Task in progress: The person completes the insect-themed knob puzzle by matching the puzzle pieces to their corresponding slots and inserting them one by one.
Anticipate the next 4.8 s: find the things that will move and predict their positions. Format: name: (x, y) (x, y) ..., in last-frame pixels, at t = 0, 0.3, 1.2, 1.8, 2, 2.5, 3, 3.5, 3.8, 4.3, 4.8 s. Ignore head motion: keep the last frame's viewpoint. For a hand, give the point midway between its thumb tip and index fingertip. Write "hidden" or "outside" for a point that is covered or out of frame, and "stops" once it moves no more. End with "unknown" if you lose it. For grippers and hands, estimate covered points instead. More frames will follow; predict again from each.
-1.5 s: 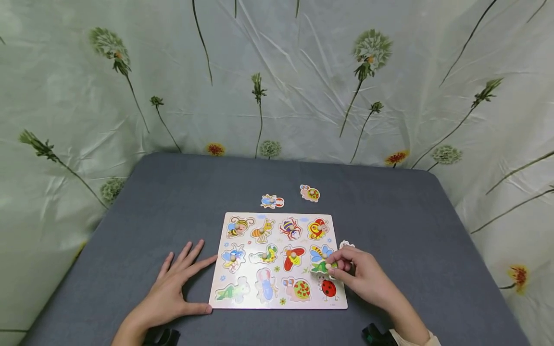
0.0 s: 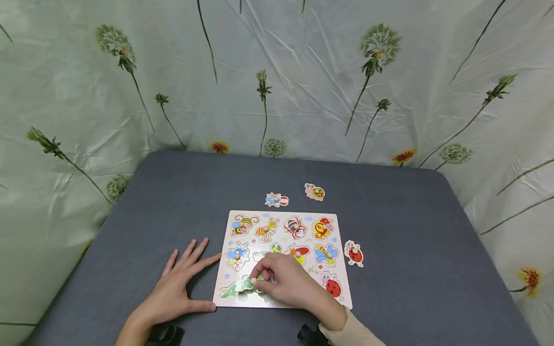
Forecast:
green grasshopper puzzle piece: (250, 284) (235, 289) stops
right hand: (251, 286) (237, 290) (234, 293) (244, 265) (264, 221) (276, 200) (273, 201) (274, 203) (276, 200) stops

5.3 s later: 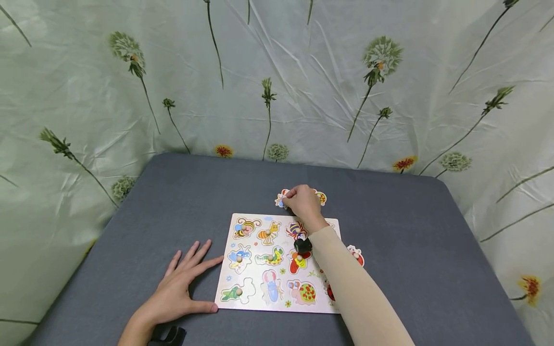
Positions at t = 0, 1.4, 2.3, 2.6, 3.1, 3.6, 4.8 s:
blue and red beetle puzzle piece: (283, 198) (285, 202) (276, 263) (272, 283) stops
right hand: (283, 200) (284, 205) (278, 270) (273, 285) (271, 288) (270, 290) (279, 281)

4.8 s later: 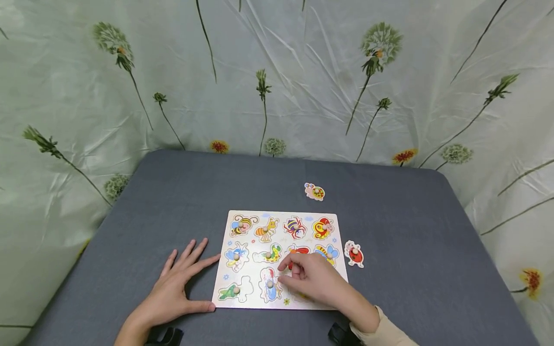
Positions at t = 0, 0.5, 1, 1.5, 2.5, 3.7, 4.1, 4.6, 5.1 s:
pink and yellow snail puzzle piece: (315, 192) (315, 192) (315, 192) (314, 192) (314, 192) (315, 192) (319, 193) (320, 198) (320, 210)
right hand: (277, 280) (310, 233) (321, 198) (320, 189) (315, 193) (316, 194) (322, 194) (324, 199) (324, 211)

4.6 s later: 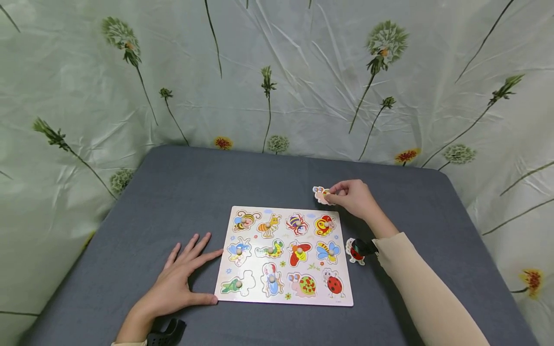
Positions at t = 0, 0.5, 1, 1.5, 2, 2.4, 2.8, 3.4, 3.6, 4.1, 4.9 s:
pink and yellow snail puzzle piece: (323, 195) (322, 206) (322, 218) (319, 229) (312, 254) (305, 274) (302, 282) stops
right hand: (327, 197) (326, 209) (327, 221) (324, 235) (316, 258) (308, 276) (303, 285) (303, 288) (303, 288) (303, 289) (335, 261)

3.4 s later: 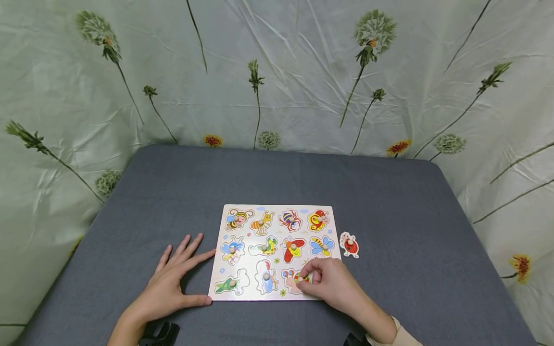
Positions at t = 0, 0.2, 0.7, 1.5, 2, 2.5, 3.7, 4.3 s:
right hand: (297, 285) (297, 285) (297, 286) (329, 257) (345, 244) (349, 242) (346, 245) (347, 248)

